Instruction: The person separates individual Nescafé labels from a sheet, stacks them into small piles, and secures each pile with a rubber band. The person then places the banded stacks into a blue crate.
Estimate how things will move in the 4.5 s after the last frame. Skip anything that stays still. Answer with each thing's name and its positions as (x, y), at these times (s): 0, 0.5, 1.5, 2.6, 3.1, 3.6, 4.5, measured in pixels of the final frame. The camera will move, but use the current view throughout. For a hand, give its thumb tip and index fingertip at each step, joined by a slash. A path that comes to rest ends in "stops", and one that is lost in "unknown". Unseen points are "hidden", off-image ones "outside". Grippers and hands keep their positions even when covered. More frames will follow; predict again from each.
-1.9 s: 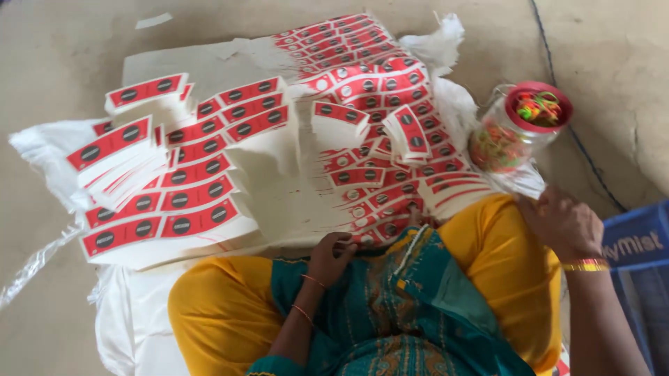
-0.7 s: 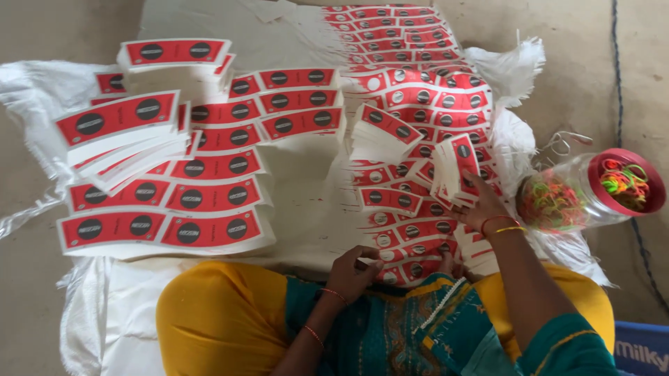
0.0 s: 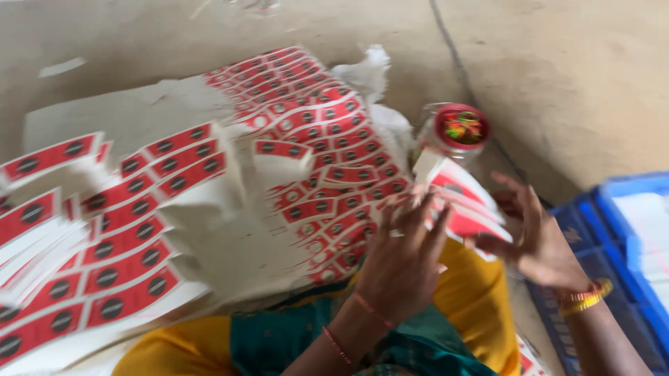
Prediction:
thick stack of red Nescafé labels: (460, 204) (516, 260) (524, 269) (535, 266) (520, 278) (520, 268) (517, 263)
left hand: (440, 263)/(441, 210) (488, 274)/(502, 219) (487, 267)/(511, 218) (507, 292)/(496, 231) (493, 272)/(509, 232) (493, 289)/(502, 231) (475, 285)/(496, 218)
right hand: (475, 241)/(497, 177) (491, 299)/(515, 228) (496, 300)/(526, 245) (536, 300)/(596, 228) (495, 312)/(521, 246) (487, 302)/(520, 242) (490, 295)/(500, 231)

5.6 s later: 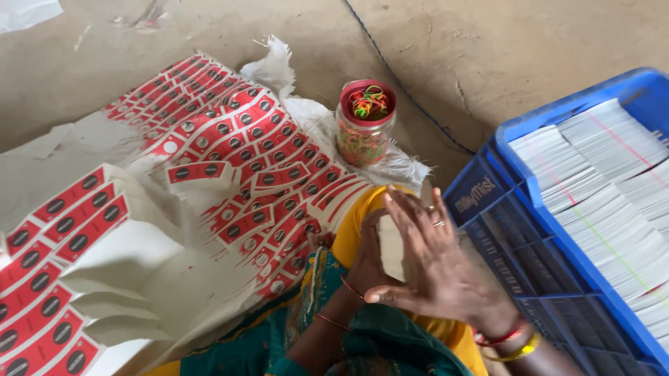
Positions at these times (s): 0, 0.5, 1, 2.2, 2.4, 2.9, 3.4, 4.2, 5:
thick stack of red Nescafé labels: (395, 245) (429, 227) (421, 237) outside outside (300, 262) (271, 264) (270, 260) (265, 259)
thin bunch of red Nescafé labels: (280, 176) (280, 176) (280, 176) (280, 176) (280, 176) (280, 176) (284, 178) (286, 172) (244, 198)
left hand: (429, 278)/(395, 208) (420, 245)/(419, 190) (392, 260)/(381, 194) (295, 259)/(291, 243) (300, 260)/(298, 248) (296, 268)/(312, 256) (252, 257)/(272, 248) (252, 252)/(274, 245) (227, 264)/(260, 243)
right hand: (377, 295)/(401, 193) (423, 263)/(442, 199) (429, 275)/(443, 210) outside outside (299, 276)/(315, 221) (299, 190)/(293, 169) (293, 182)/(290, 162) (261, 193)/(260, 162)

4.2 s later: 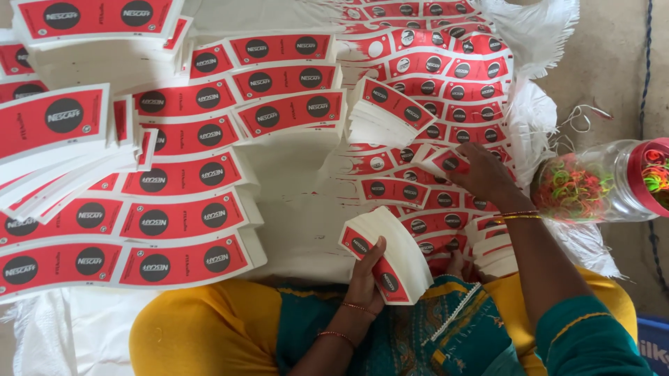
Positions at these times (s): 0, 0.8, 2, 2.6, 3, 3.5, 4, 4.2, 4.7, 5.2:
thick stack of red Nescafé labels: (386, 256) (384, 253) outside outside outside (409, 315) (422, 351) (424, 369) (412, 375) outside
thin bunch of red Nescafé labels: (456, 165) (456, 204) hidden hidden hidden hidden hidden hidden hidden hidden
red rubber band: hidden hidden hidden hidden hidden hidden outside (653, 313) hidden hidden
left hand: (380, 240)/(390, 235) (349, 236)/(377, 221) outside/(660, 364) outside/(656, 375) outside/(639, 362) (420, 354)/(413, 309) (434, 370)/(423, 335) outside/(430, 346) outside/(415, 340) outside/(436, 353)
right hand: (447, 176)/(458, 151) (471, 210)/(498, 171) outside outside outside (618, 173)/(625, 165) outside outside/(665, 320) outside outside

